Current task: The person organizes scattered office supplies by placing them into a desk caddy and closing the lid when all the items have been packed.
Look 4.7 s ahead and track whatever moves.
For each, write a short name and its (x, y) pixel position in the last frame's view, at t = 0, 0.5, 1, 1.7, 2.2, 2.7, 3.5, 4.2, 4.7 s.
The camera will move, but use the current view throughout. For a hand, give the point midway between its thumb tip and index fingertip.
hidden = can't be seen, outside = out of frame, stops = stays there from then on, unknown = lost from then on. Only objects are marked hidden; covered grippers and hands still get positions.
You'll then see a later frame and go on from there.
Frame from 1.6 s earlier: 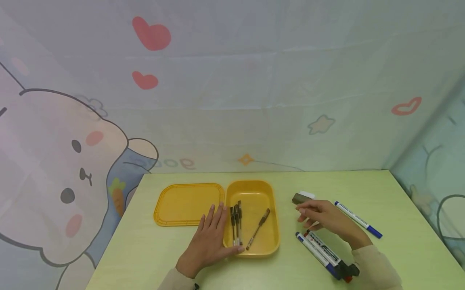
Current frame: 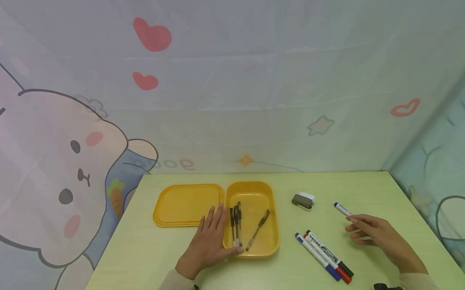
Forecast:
white marker with blue cap: (344, 210) (344, 210) (356, 220) (356, 221) (357, 213) (354, 208) (348, 211) (323, 200) (298, 203)
right hand: (340, 214) (356, 218) (362, 224) (361, 228) (361, 222) (358, 211) (355, 201) (327, 185) (300, 183)

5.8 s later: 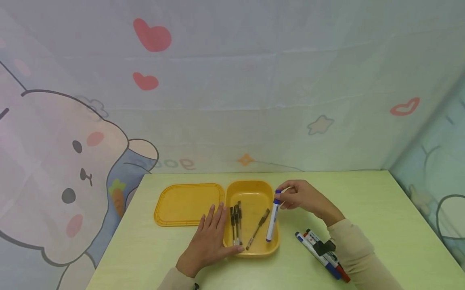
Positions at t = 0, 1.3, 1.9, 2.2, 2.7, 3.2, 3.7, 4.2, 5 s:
white marker with blue cap: (274, 215) (250, 229) stops
white marker with black cap: (320, 242) (320, 242) (320, 242) (320, 242) (320, 242) (320, 242) (320, 242) (320, 242) (329, 251)
right hand: (272, 192) (275, 198) (281, 200) (285, 200) (291, 202) (298, 207) (307, 212) (319, 224) (331, 242)

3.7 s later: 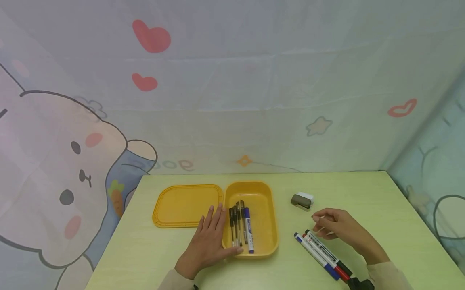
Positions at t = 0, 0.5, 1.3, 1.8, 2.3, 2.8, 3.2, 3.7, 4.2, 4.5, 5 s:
white marker with black cap: (328, 252) (328, 252) (328, 251) (332, 251) (333, 251) (334, 252) (334, 246) (337, 238) (338, 229) (333, 220) (319, 210)
right hand: (306, 213) (318, 224) (330, 242) (337, 243) (338, 248) (336, 253) (337, 249) (339, 233) (339, 217) (335, 208) (321, 196)

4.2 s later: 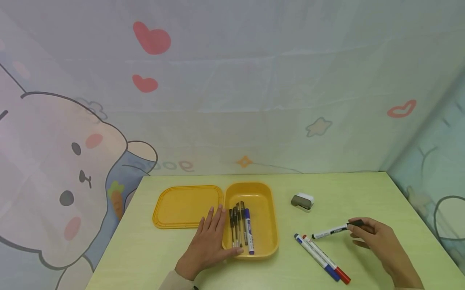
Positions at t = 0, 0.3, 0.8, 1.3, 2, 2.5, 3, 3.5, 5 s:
white marker with black cap: (337, 230) (333, 221) (319, 210) (304, 207) (283, 209) (273, 214) (266, 219) (264, 222) (253, 229)
right hand: (339, 218) (335, 208) (321, 196) (306, 193) (283, 194) (272, 199) (264, 202) (262, 206) (266, 211)

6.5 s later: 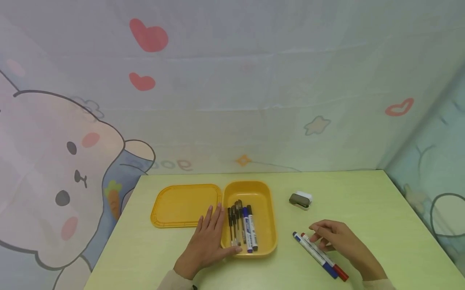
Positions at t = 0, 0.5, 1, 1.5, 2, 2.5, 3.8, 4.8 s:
white marker with red cap: (324, 256) (324, 256) (324, 256) (326, 256) (329, 253) (331, 249) (335, 234) (336, 228)
right hand: (304, 222) (314, 234) (325, 246) (332, 250) (336, 248) (344, 246) (343, 237) (342, 220)

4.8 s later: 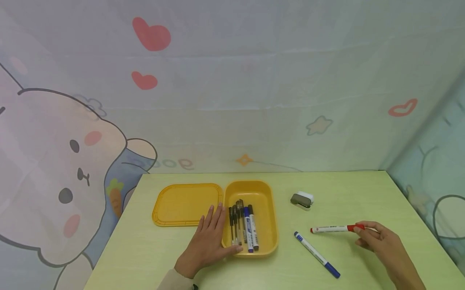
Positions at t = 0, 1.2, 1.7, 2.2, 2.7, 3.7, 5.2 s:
white marker with red cap: (337, 229) (319, 216) (309, 214) (294, 212) (279, 213) (264, 228) (264, 228)
right hand: (344, 221) (323, 197) (311, 195) (296, 191) (278, 193) (271, 209) (298, 223)

